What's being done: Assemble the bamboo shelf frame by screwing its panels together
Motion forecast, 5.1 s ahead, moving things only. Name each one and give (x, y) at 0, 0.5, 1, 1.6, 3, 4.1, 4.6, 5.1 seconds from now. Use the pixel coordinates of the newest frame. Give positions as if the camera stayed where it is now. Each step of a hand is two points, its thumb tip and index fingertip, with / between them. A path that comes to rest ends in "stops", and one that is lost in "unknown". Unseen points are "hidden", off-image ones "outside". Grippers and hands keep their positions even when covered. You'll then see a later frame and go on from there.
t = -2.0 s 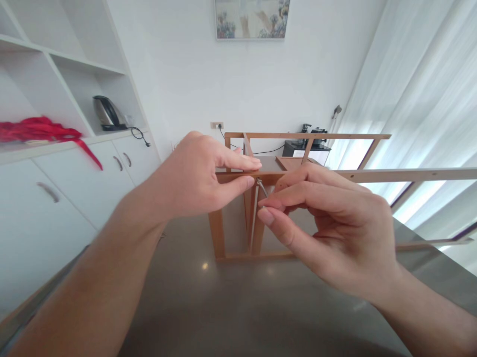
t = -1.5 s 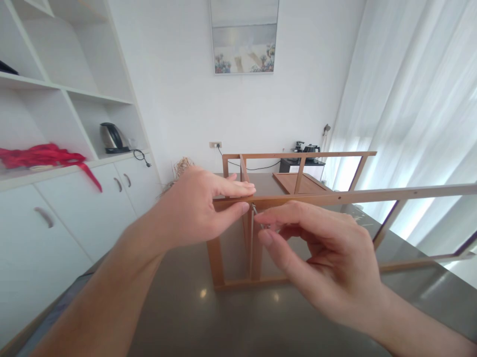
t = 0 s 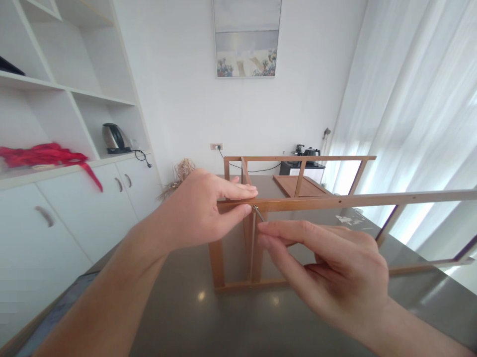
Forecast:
left hand: (249, 210)/(266, 198) (249, 210)/(266, 195) (250, 211)/(266, 199) (251, 212)/(269, 202) (247, 207)/(269, 197) (247, 208)/(269, 198) (247, 207)/(268, 202) (247, 206)/(263, 209)
right hand: (274, 239)/(264, 238) (268, 245)/(258, 243) (270, 254)/(255, 238) (263, 246)/(265, 245) (268, 243)/(256, 242) (258, 258)/(253, 239) (272, 252)/(258, 241) (265, 251)/(258, 240)

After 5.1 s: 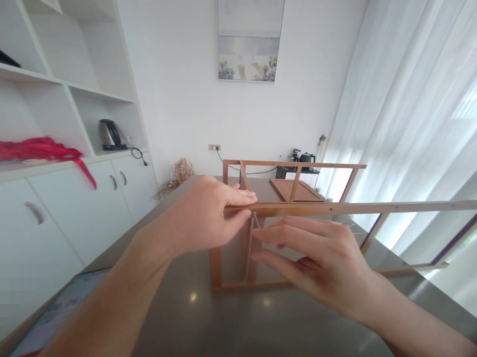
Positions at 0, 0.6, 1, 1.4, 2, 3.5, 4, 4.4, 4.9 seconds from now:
right hand: (264, 253)/(257, 243) (260, 251)/(261, 243) (262, 243)/(263, 245) (266, 242)/(260, 225) (268, 242)/(276, 241) (274, 254)/(258, 249) (270, 251)/(260, 248) stops

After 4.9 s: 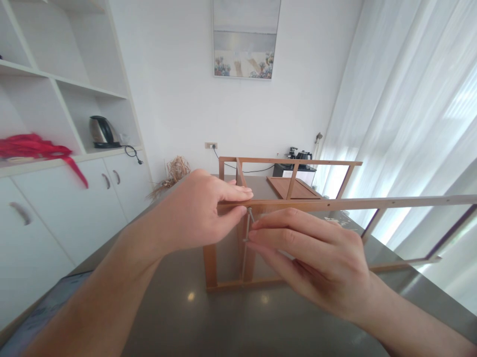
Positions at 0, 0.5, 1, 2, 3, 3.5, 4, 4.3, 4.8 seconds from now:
left hand: (243, 208)/(251, 215) (241, 208)/(256, 208) (242, 208)/(253, 213) (243, 207)/(247, 219) (243, 207)/(247, 217) (242, 206)/(248, 216) (241, 207)/(248, 214) (241, 207)/(245, 216) (242, 205)/(242, 211)
right hand: (264, 246)/(255, 246) (271, 242)/(250, 238) (272, 241)/(250, 237) (269, 239)/(262, 232) (272, 238)/(258, 233) (274, 245)/(254, 241) (271, 253)/(249, 247) (267, 254)/(246, 245) (265, 251)/(249, 245)

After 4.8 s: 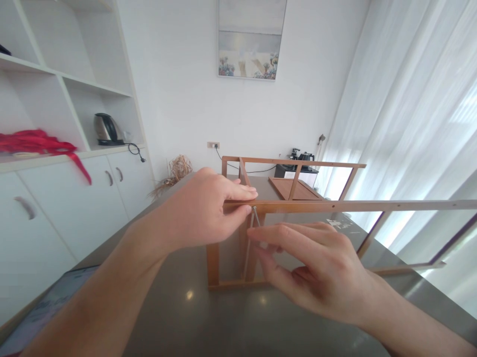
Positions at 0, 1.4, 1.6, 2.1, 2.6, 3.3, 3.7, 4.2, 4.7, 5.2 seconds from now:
left hand: (248, 204)/(247, 211) (250, 207)/(253, 210) (251, 207)/(255, 208) (251, 207)/(255, 210) (251, 205)/(256, 210) (248, 207)/(259, 207) (251, 205)/(257, 205) (253, 206)/(256, 211) stops

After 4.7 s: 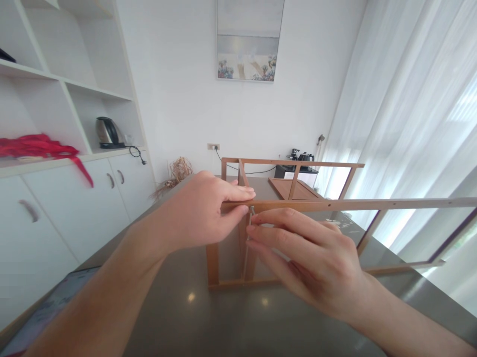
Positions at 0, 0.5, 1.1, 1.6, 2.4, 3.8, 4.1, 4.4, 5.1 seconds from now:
left hand: (246, 204)/(253, 207) (247, 204)/(252, 208) (249, 204)/(253, 209) (249, 204)/(253, 206) (245, 203)/(250, 205) (245, 203)/(254, 198) stops
right hand: (264, 243)/(255, 240) (264, 243)/(254, 239) (265, 239)/(251, 235) (266, 240)/(250, 233) (278, 238)/(246, 234) (273, 238)/(250, 227) (274, 238)/(250, 229) (275, 237)/(251, 227) (277, 234)/(254, 222)

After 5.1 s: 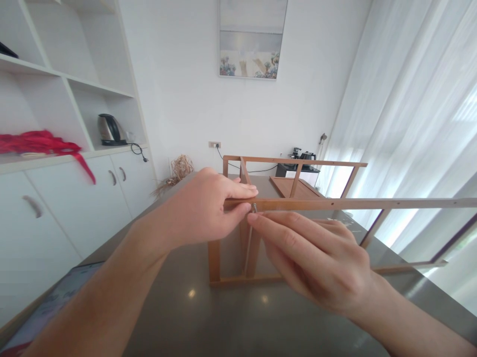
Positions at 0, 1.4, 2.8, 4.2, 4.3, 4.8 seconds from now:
left hand: (249, 201)/(257, 197) (249, 203)/(250, 204) (247, 207)/(252, 215) (248, 207)/(255, 213) stops

